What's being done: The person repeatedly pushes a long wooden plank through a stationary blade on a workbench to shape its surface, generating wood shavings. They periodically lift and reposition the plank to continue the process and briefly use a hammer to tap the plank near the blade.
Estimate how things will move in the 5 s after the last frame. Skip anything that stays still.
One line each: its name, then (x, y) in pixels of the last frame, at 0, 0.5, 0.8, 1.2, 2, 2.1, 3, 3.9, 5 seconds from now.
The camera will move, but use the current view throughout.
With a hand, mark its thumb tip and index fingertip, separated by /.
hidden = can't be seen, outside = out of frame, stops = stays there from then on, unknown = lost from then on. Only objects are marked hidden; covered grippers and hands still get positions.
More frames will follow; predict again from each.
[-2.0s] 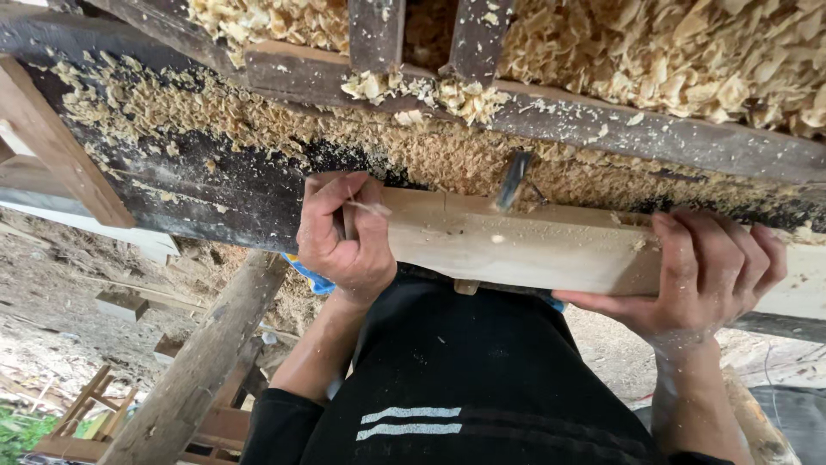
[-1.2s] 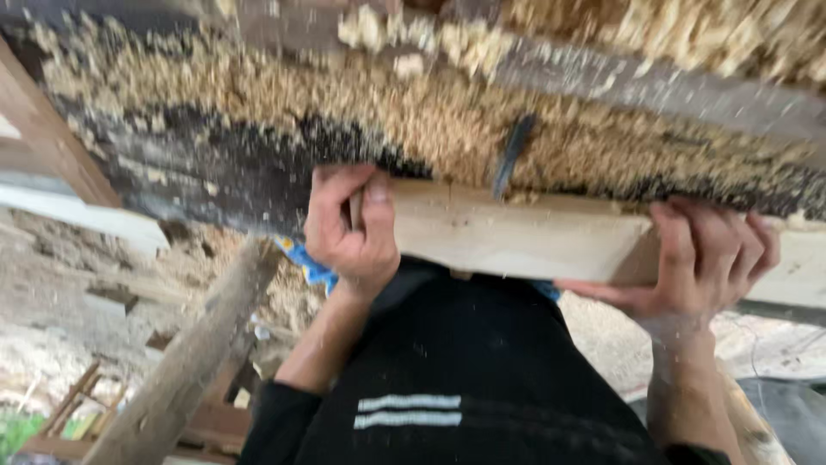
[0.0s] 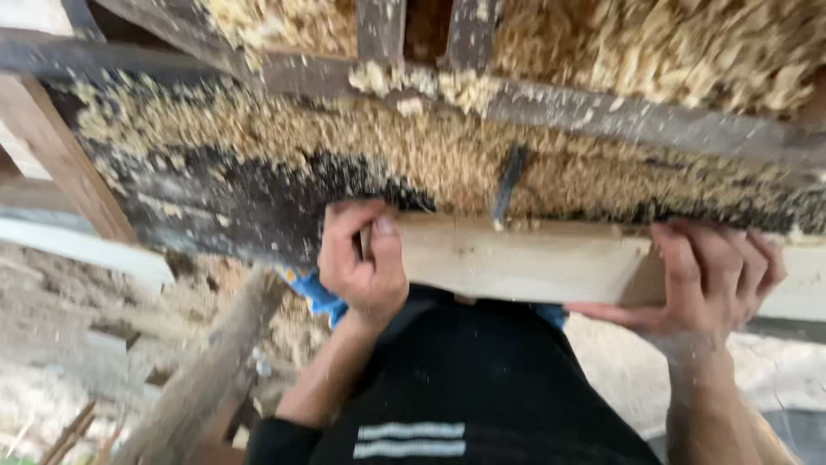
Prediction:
pale wooden plank with mortise slots: (587, 262) (575, 243) (579, 242) (581, 240) (572, 254) (572, 251) (579, 236) (564, 241) (582, 239)
left hand: (372, 183)/(368, 170) (360, 197)/(356, 187) (359, 187)/(358, 174) (369, 173)/(373, 156) (378, 193)/(374, 178) (378, 189)/(371, 174) (362, 184)/(363, 157) (387, 186)/(378, 175) (390, 178)/(388, 163)
right hand: (555, 285)/(651, 211) (575, 287)/(659, 224) (572, 289)/(662, 225) (561, 280)/(665, 213) (578, 295)/(663, 239) (580, 293)/(665, 237) (584, 270)/(686, 207) (531, 285)/(612, 210) (537, 274)/(643, 197)

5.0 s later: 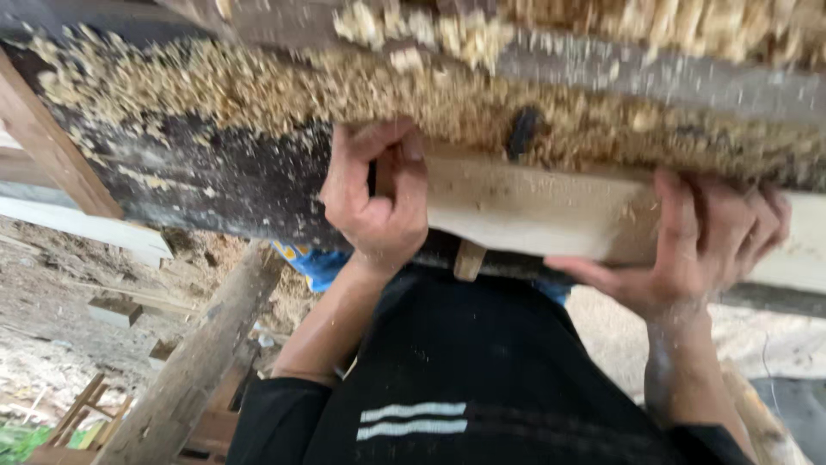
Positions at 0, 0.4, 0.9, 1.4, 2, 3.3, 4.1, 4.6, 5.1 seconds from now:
pale wooden plank with mortise slots: (594, 213) (565, 271) (561, 257) (573, 250) (571, 264) (580, 271) (581, 277) (594, 288) (564, 314)
left hand: (399, 154)/(397, 135) (385, 217)/(376, 204) (389, 203)/(384, 189) (391, 195)/(389, 178) (384, 224)/(385, 213) (370, 219)/(370, 203) (368, 196)/(362, 182) (364, 190)/(373, 180) (371, 192)/(382, 180)
right hand: (546, 259)/(655, 172) (526, 305)/(605, 235) (537, 298)/(611, 230) (557, 285)/(642, 213) (535, 302)/(625, 239) (521, 309)/(611, 248) (513, 302)/(604, 234) (527, 296)/(625, 238) (513, 320)/(593, 277)

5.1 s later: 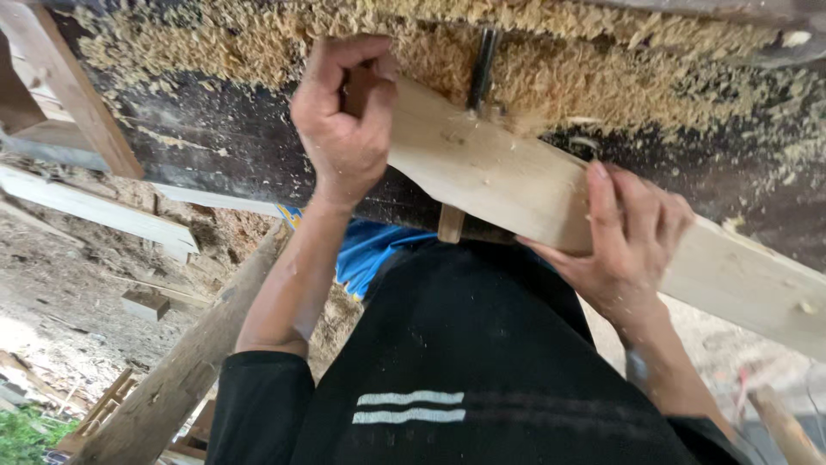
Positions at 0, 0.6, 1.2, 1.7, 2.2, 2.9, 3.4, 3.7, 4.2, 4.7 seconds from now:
pale wooden plank with mortise slots: (568, 207) (590, 168) (587, 135) (599, 164) (604, 220) (646, 276) (456, 242) (336, 241) (234, 223) (114, 224)
left hand: (376, 90)/(380, 65) (451, 205)/(422, 85) (460, 196)/(423, 63) (460, 211)/(407, 115) (418, 248)/(374, 199) (403, 242)/(386, 231) (345, 281)/(314, 272) (322, 293)/(297, 278) (332, 315)/(306, 300) (87, 229)/(123, 208)
right hand: (529, 244)/(600, 177) (559, 218)/(645, 135) (559, 204)/(638, 107) (572, 216)/(660, 119) (541, 268)/(599, 191) (806, 286)/outside (645, 200)/(631, 177) (389, 202)/(378, 189) (185, 314)/(131, 301) (285, 306)/(244, 287)

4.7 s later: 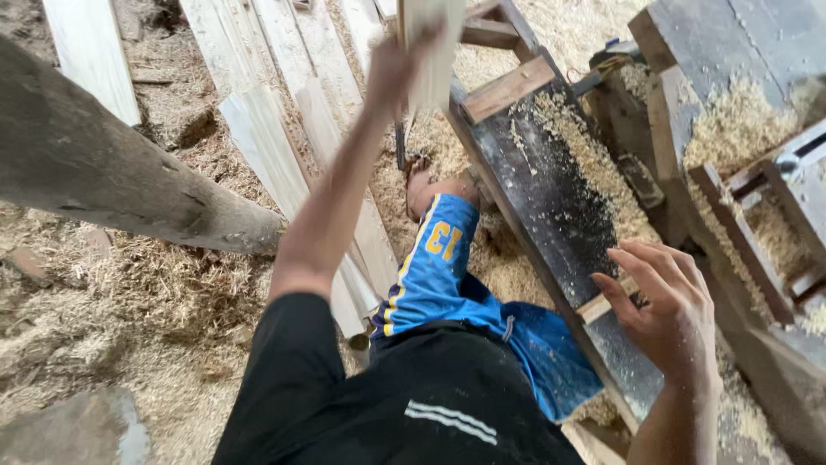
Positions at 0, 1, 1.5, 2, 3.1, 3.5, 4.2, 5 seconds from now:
pale wooden plank with a knot: (351, 194) (385, 225) (373, 215) (356, 192) (521, 226) (515, 180) (506, 201) (507, 243)
left hand: (440, 30)/(436, 46) (403, 238)/(364, 236) (403, 239)/(356, 231) (340, 173)/(361, 173) (534, 281)/(531, 278) (544, 258)/(533, 263) (542, 314)/(579, 262) (547, 296)/(571, 243)
right hand: (594, 270)/(613, 243) (524, 368)/(525, 376) (525, 357)/(528, 365) (453, 294)/(462, 272) (626, 407)/(614, 382) (619, 370)/(633, 362) (654, 379)/(633, 367) (657, 367)/(634, 361)

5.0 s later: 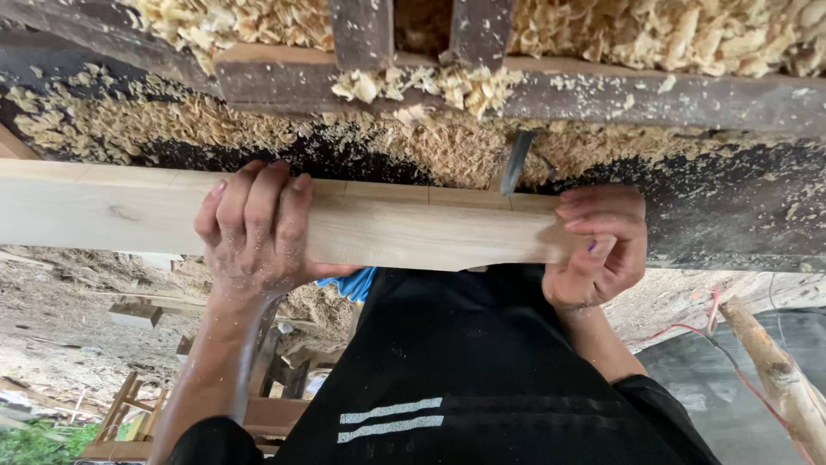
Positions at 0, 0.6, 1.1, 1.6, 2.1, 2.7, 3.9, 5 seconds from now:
pale wooden plank with a knot: (290, 220) (290, 212) (278, 207) (286, 197) (276, 187) (275, 183) (273, 178) (286, 153)
left hand: (367, 264)/(305, 178) (369, 259)/(304, 165) (368, 251)/(294, 158) (370, 233)/(292, 142) (373, 231)/(285, 138) (368, 225)/(294, 135) (361, 219)/(281, 120) (364, 216)/(292, 116)
right hand: (602, 244)/(579, 227) (600, 220)/(580, 211) (595, 205)/(575, 198) (599, 165)/(575, 164) (595, 156)/(574, 154) (596, 174)/(575, 177) (612, 139)/(585, 136) (619, 150)/(596, 155)

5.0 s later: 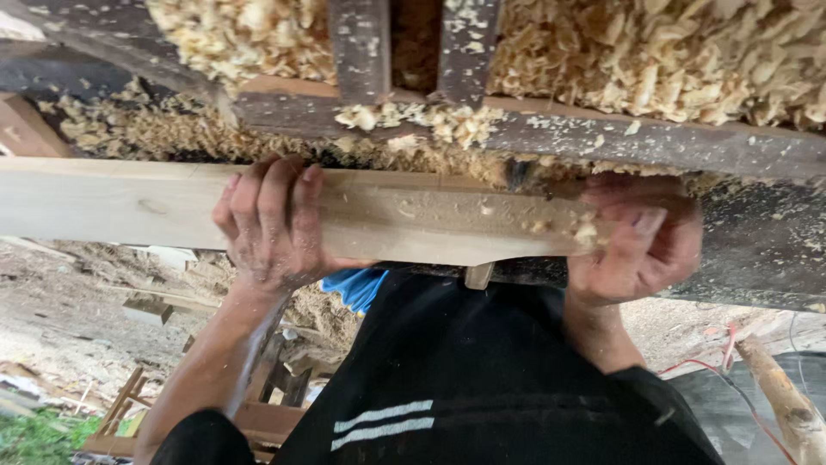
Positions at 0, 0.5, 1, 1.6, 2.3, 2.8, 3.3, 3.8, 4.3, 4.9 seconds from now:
pale wooden plank with a knot: (310, 212) (308, 187) (321, 196) (317, 178) (308, 178) (300, 165) (302, 187) (299, 168) (299, 162) (272, 173)
left hand: (384, 264)/(316, 170) (393, 232)/(327, 157) (395, 242)/(330, 154) (401, 226)/(328, 138) (391, 227)/(324, 133) (384, 222)/(317, 124) (392, 217)/(316, 127) (384, 219)/(320, 123) (380, 217)/(311, 117) (375, 191)/(299, 99)
right hand: (647, 221)/(624, 219) (658, 199)/(638, 196) (675, 207)/(649, 203) (682, 167)/(653, 170) (674, 196)/(644, 193) (684, 185)/(648, 186) (656, 181)/(629, 183) (676, 171)/(645, 170) (686, 164)/(649, 166) (680, 159)/(645, 158)

